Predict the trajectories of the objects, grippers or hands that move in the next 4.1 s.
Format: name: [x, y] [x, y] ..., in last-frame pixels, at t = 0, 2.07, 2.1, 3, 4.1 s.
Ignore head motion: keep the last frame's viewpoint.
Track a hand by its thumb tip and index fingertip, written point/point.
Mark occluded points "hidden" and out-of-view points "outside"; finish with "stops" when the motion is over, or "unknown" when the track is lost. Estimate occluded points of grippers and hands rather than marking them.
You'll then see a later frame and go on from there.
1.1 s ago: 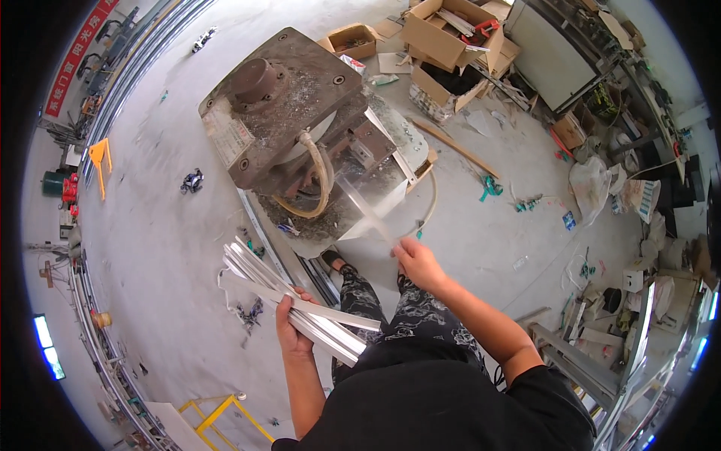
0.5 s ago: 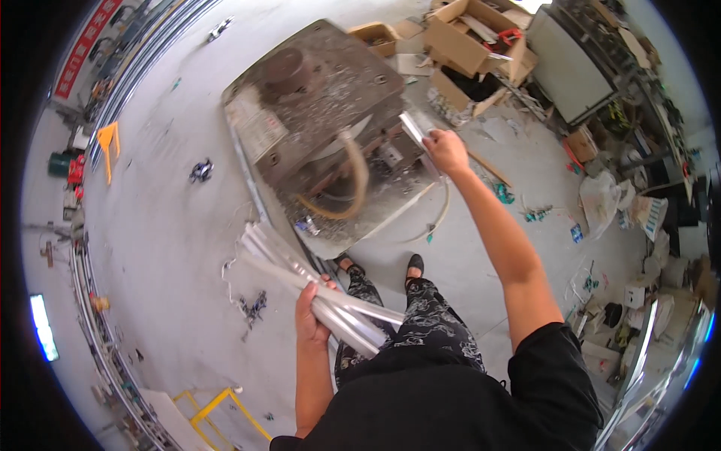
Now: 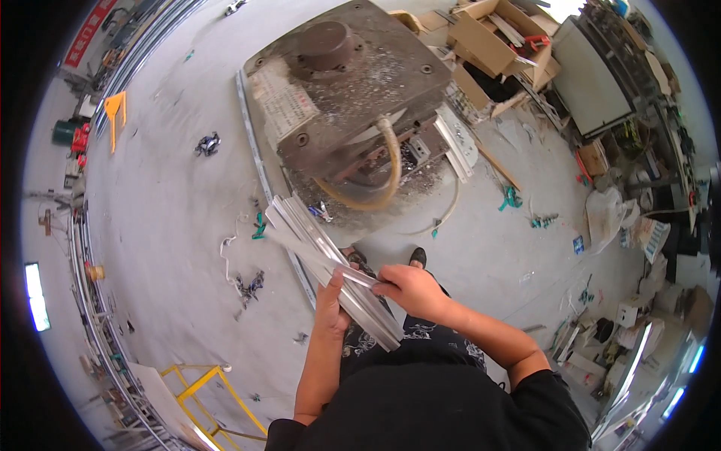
bundle of aluminum strips: [333, 277] [259, 234] [257, 233] [301, 302] [293, 293]
aluminum strip: [327, 260] [407, 214] [407, 213] [414, 230] [456, 295]
left hand: [336, 271]/[346, 265] [254, 224]/[267, 222] [251, 222]/[264, 220] [297, 291]/[305, 285] [288, 279]/[298, 275]
right hand: [379, 289]/[386, 284] [431, 249]/[431, 259] [431, 250]/[431, 259] [409, 227]/[412, 225] [454, 278]/[450, 268]

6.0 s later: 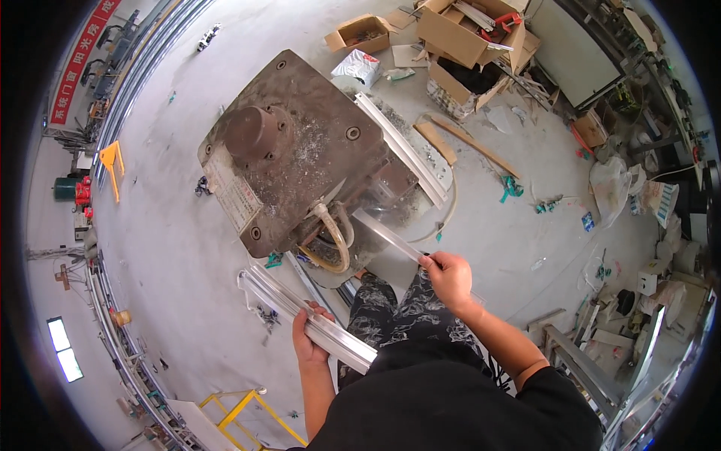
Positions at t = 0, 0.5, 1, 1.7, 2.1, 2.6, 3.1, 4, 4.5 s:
bundle of aluminum strips: [304, 321] [276, 292] [256, 285] [318, 327] [301, 330] [303, 308] [310, 304] [326, 309] [306, 312]
aluminum strip: [392, 238] [400, 244] [407, 246] [388, 242] [405, 259] [436, 171] hidden hidden hidden
aluminum strip: hidden hidden hidden hidden hidden hidden [314, 286] [350, 311] [420, 311]
left hand: [302, 310]/[310, 303] [272, 284]/[282, 280] [252, 274]/[262, 271] [313, 321]/[320, 310] [302, 333]/[302, 313] [301, 311]/[314, 294] [318, 307]/[332, 287] [333, 309]/[348, 298] [303, 303]/[308, 296]
right hand: [424, 258]/[429, 263] [414, 262]/[419, 269] [415, 260]/[415, 267] [417, 280]/[417, 275] [443, 297]/[443, 294] [441, 168]/[448, 163] [339, 312]/[344, 303] [362, 319]/[364, 321] [422, 329]/[418, 317]

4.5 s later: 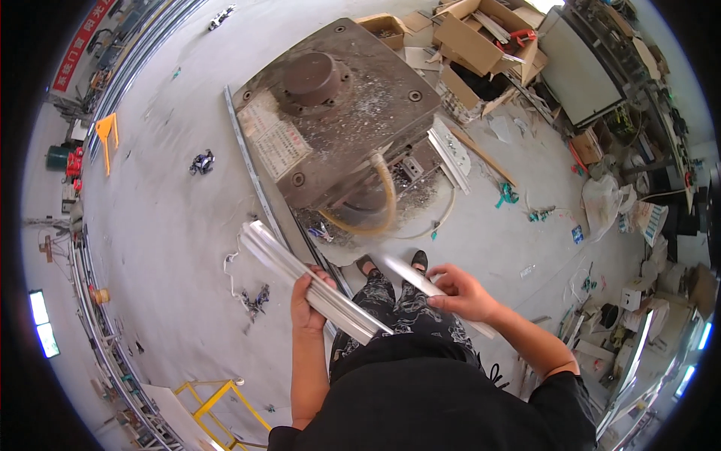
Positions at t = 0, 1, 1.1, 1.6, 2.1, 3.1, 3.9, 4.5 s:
bundle of aluminum strips: [310, 285] [320, 297] [323, 297] [319, 296] [269, 262] [333, 317] [318, 298] [318, 298]
aluminum strip: [430, 289] [416, 223] [406, 222] [405, 222] [422, 235] [422, 243] [485, 296] [443, 249]
left hand: [308, 275]/[313, 269] [314, 285]/[320, 280] [318, 286]/[324, 281] [315, 284]/[320, 280] [262, 249]/[271, 246] [327, 305]/[334, 303] [313, 285]/[320, 282] [310, 283]/[318, 282]
right hand: [433, 307]/[428, 295] [439, 253]/[437, 260] [431, 255]/[434, 266] [421, 249]/[421, 260] [430, 250]/[427, 260] [411, 229]/[414, 227] [489, 290]/[480, 292] [453, 264]/[443, 256]

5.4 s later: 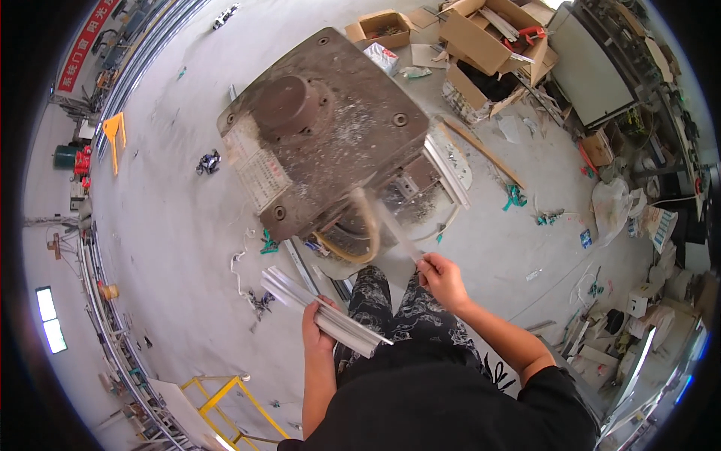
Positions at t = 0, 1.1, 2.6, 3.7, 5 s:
bundle of aluminum strips: [323, 316] [309, 297] [315, 297] [321, 300] [287, 273]
aluminum strip: [398, 232] [408, 275] [448, 181] hidden hidden
aluminum strip: hidden hidden hidden [426, 234] [408, 243]
left hand: [313, 302]/[321, 299] [303, 284]/[311, 281] [317, 292]/[326, 286] [326, 292]/[332, 289] [284, 262]/[291, 262]
right hand: [422, 264]/[419, 268] outside [466, 169]/[471, 169] [451, 253]/[454, 265] [423, 263]/[421, 274]

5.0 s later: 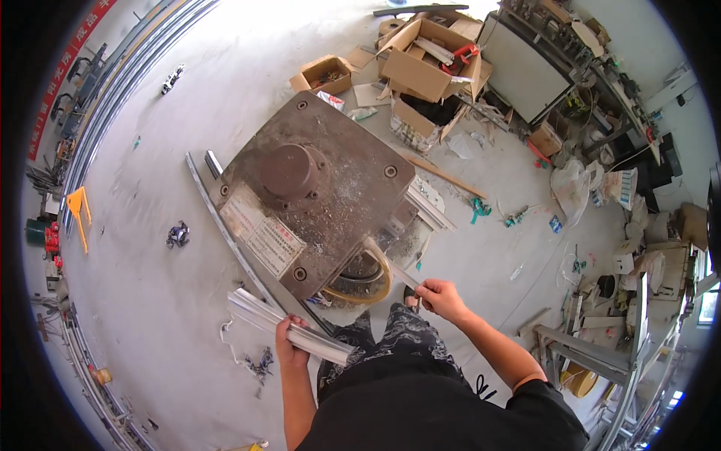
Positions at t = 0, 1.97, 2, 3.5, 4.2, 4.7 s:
bundle of aluminum strips: [292, 329] [337, 350] [336, 350] [307, 338] [281, 330] [348, 351]
aluminum strip: [400, 274] [460, 310] [456, 308] [389, 267] [394, 272] [395, 276]
left hand: [286, 319]/[293, 318] [337, 340]/[342, 340] [335, 340]/[342, 340] [304, 327]/[309, 325] [274, 321]/[277, 311] [348, 344]/[345, 333]
right hand: [418, 289]/[419, 299] [471, 323]/[468, 320] [467, 323]/[464, 318] [415, 289]/[413, 296] [416, 289]/[414, 291] [422, 298]/[420, 297]

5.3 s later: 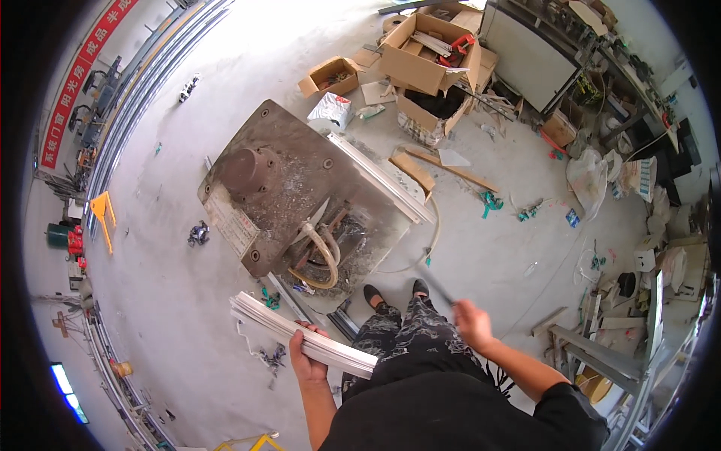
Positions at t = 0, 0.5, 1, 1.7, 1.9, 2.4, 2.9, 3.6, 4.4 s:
bundle of aluminum strips: [302, 338] [296, 323] [314, 319] [324, 329] [314, 334] [318, 338] [320, 330] [262, 314] [302, 328]
aluminum strip: [442, 293] [401, 190] hidden hidden hidden hidden hidden hidden hidden
aluminum strip: hidden hidden [329, 312] [399, 303] [404, 277] [394, 257] [373, 263] [384, 264] [371, 257]
left hand: [299, 333]/[300, 324] [301, 320]/[305, 314] [330, 317]/[331, 309] [325, 324]/[327, 314] [314, 328]/[315, 319] [318, 331]/[318, 323] [319, 323]/[320, 317] [258, 307]/[263, 304] [298, 320]/[302, 318]
right hand: [457, 309]/[457, 306] [413, 182]/[418, 179] [349, 329]/[354, 322] [425, 327]/[426, 316] [430, 302]/[430, 287] [426, 278]/[425, 264] [397, 291]/[400, 281] [406, 291]/[405, 274] [389, 273]/[387, 276]

